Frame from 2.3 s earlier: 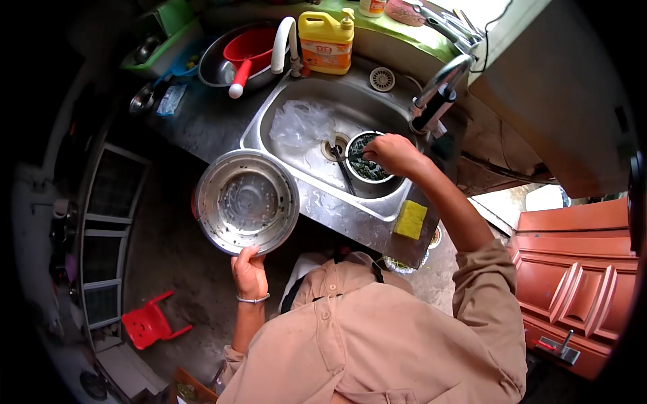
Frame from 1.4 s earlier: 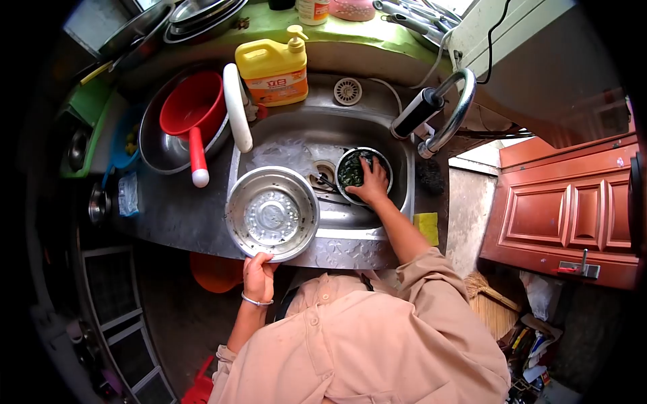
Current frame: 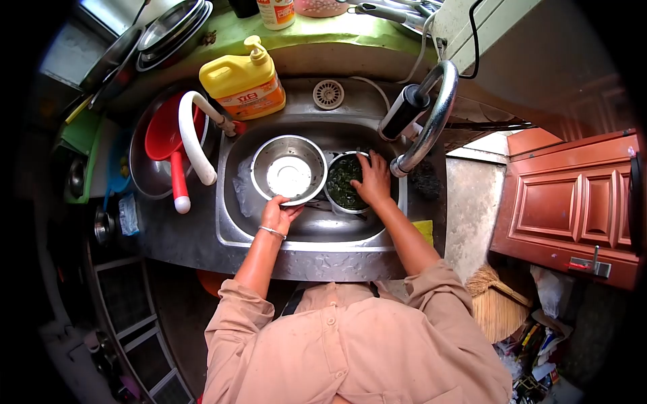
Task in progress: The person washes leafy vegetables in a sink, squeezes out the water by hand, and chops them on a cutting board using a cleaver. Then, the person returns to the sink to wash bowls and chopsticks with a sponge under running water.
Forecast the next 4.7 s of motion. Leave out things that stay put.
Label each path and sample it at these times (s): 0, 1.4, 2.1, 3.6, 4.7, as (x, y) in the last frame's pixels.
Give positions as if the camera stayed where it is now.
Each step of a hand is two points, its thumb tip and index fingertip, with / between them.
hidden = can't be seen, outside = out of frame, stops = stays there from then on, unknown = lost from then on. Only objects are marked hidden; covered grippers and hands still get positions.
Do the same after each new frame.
steel bowl with embossed bottom: (289, 171) (275, 169) (353, 168) (359, 177) (359, 177)
plain steel bowl: (351, 183) (302, 214) (281, 202) (282, 191) (347, 177)
bunch of leafy greens: (346, 184) (304, 216) (280, 203) (281, 190) (341, 173)
left hand: (287, 198)/(291, 192) (270, 205)/(276, 195) (340, 181)/(349, 185) (300, 207)/(300, 203) (334, 199)/(316, 184)
right hand: (356, 180)/(362, 153) (326, 199)/(322, 185) (343, 241)/(343, 230) (324, 191)/(319, 171) (320, 167)/(332, 153)

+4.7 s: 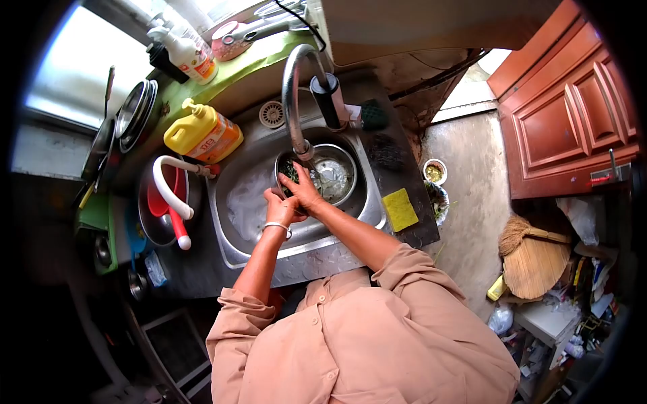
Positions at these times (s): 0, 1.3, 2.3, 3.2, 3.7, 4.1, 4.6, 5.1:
plain steel bowl: (294, 177) (323, 150) (313, 151) (302, 175) (294, 178) (291, 186) (290, 182) (297, 167)
bunch of leafy greens: (291, 175) hidden hidden (291, 180) (285, 184) (292, 200) (280, 188) (285, 168)
left hand: (298, 199)/(281, 192) (322, 183)/(297, 147) (313, 186)/(283, 156) (296, 200)/(280, 184) (288, 208)/(281, 190) (282, 215)/(286, 204) (282, 205)/(285, 205) (286, 195)/(267, 167)
right hand: (279, 176)/(291, 161) (312, 153)/(296, 149) (301, 147)/(299, 137) (275, 182)/(284, 165) (275, 189)/(281, 163) (278, 194)/(280, 175) (273, 207)/(276, 175) (271, 179)/(278, 160)

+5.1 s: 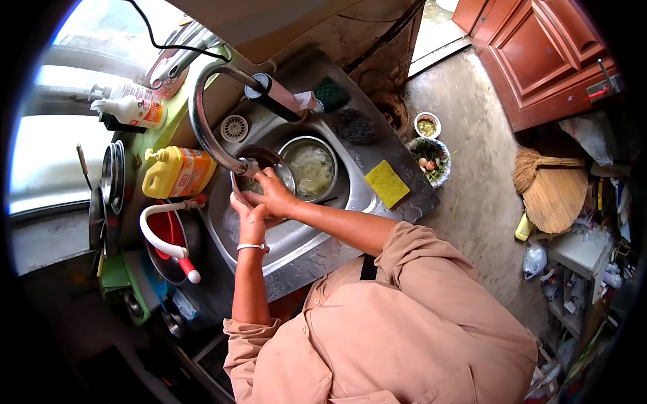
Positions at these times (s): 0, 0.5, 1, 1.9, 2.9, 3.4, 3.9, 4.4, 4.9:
plain steel bowl: (263, 179) (263, 168) (266, 169) (259, 187) (272, 168) (269, 165) (275, 171) (271, 191) (273, 192)
bunch of leafy greens: (252, 184) (257, 174) (260, 172) (256, 195) (267, 173) (268, 175) (270, 178) (271, 205) (271, 218)
left hand: (264, 208)/(240, 186) (264, 195)/(234, 177) (266, 198)/(237, 179) (269, 220)/(256, 201) (275, 197)/(241, 176) (275, 194)/(243, 173) (275, 201)/(242, 178) (278, 220)/(280, 206) (272, 229)/(255, 203)
right hand: (246, 197)/(247, 176) (246, 180)/(251, 163) (251, 179)/(253, 165) (255, 214)/(253, 165) (259, 170)/(258, 164) (261, 165)/(258, 158) (264, 172)/(262, 169) (267, 209)/(264, 191) (276, 229)/(258, 214)

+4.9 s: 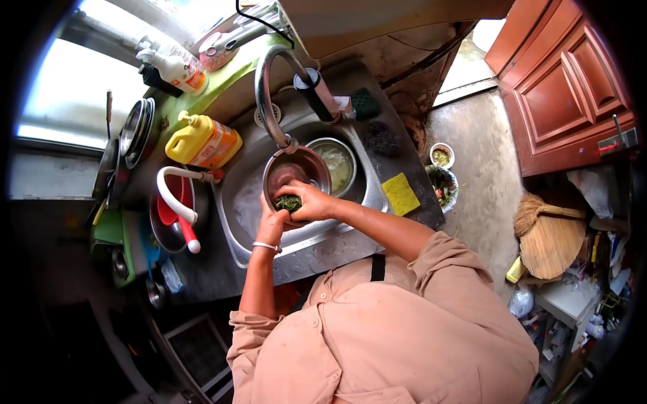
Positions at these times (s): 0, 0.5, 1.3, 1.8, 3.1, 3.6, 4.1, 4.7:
plain steel bowl: (296, 179) (277, 179) (253, 217) (225, 265) (218, 273) stops
bunch of leafy greens: (288, 203) (309, 168) (324, 159) (330, 164) (336, 165) (292, 193) (276, 166) (280, 164)
left hand: (287, 213)/(276, 186) (278, 207)/(256, 180) (254, 245)/(236, 230) (241, 278)/(241, 268) (240, 273)/(256, 264) (284, 173)/(297, 162) (265, 144)/(276, 142) (280, 144)/(291, 142)
right hand: (291, 214)/(277, 197) (307, 159)/(295, 155) (333, 134)/(322, 144) (339, 141)/(319, 148) (343, 142)/(330, 145) (281, 182)/(277, 175) (269, 172)/(266, 165) (272, 161)/(270, 161)

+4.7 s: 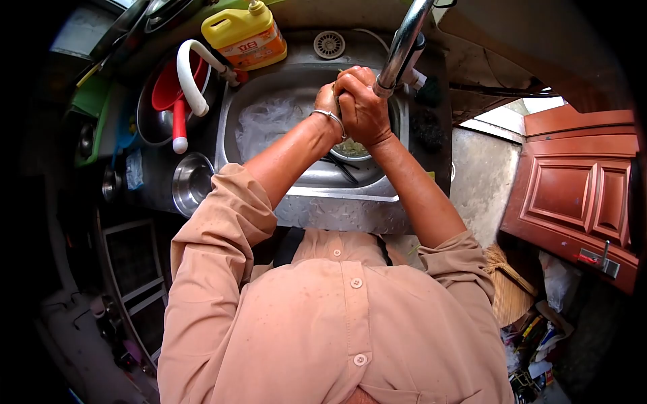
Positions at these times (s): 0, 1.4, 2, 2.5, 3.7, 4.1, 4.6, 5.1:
bunch of leafy greens: (340, 99) (325, 94) (336, 101) (328, 118) (344, 116) (335, 119) hidden hidden
left hand: (343, 79)/(357, 83) (335, 67)/(346, 71) (332, 81)/(349, 85) (309, 93)/(335, 89) (344, 91)/(366, 100) (311, 95)/(338, 93) (321, 87)/(337, 92) (334, 83)/(346, 87)
right hand: (344, 92)/(341, 90) (326, 88)/(324, 82) (337, 95)/(334, 91) (333, 87)/(326, 82) (343, 104)/(341, 106) (349, 90)/(338, 87) (312, 119)/(313, 111) (322, 105)/(320, 103)

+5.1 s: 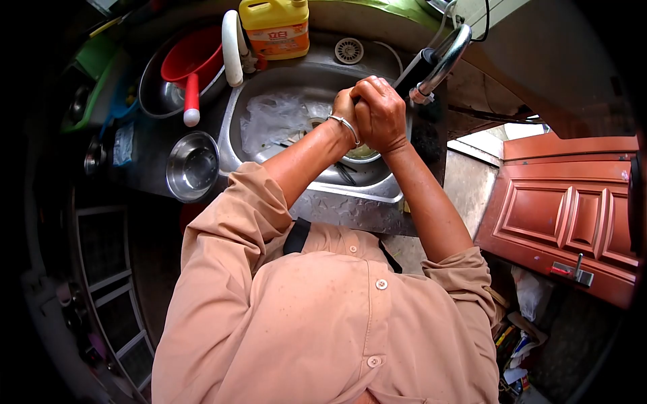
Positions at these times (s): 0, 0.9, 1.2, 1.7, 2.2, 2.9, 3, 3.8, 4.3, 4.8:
steel bowl with embossed bottom: (361, 153) (361, 153) (361, 153) (354, 129) (355, 122) (349, 129) (353, 121) stops
bunch of leafy greens: hidden (365, 126) (337, 154) (269, 170) (238, 219) (242, 225) (240, 227) (245, 226) (249, 222) (247, 219)
left hand: (363, 84)/(374, 89) (350, 103)/(366, 106) (333, 140)/(342, 138) (256, 160)/(268, 156) (225, 208)/(236, 203) (228, 214)/(239, 205) (227, 217)/(238, 208) (234, 215)/(243, 207) (238, 206)/(247, 201) (237, 201)/(249, 197)
right hand: (363, 99)/(362, 96) (379, 111)/(367, 104) (352, 134)/(341, 130) (370, 149)/(374, 153) (360, 145)/(357, 144) (357, 150)/(351, 149) (360, 140)/(357, 139) (368, 143)/(367, 138) (370, 149)/(371, 151) (434, 114)/(444, 98)

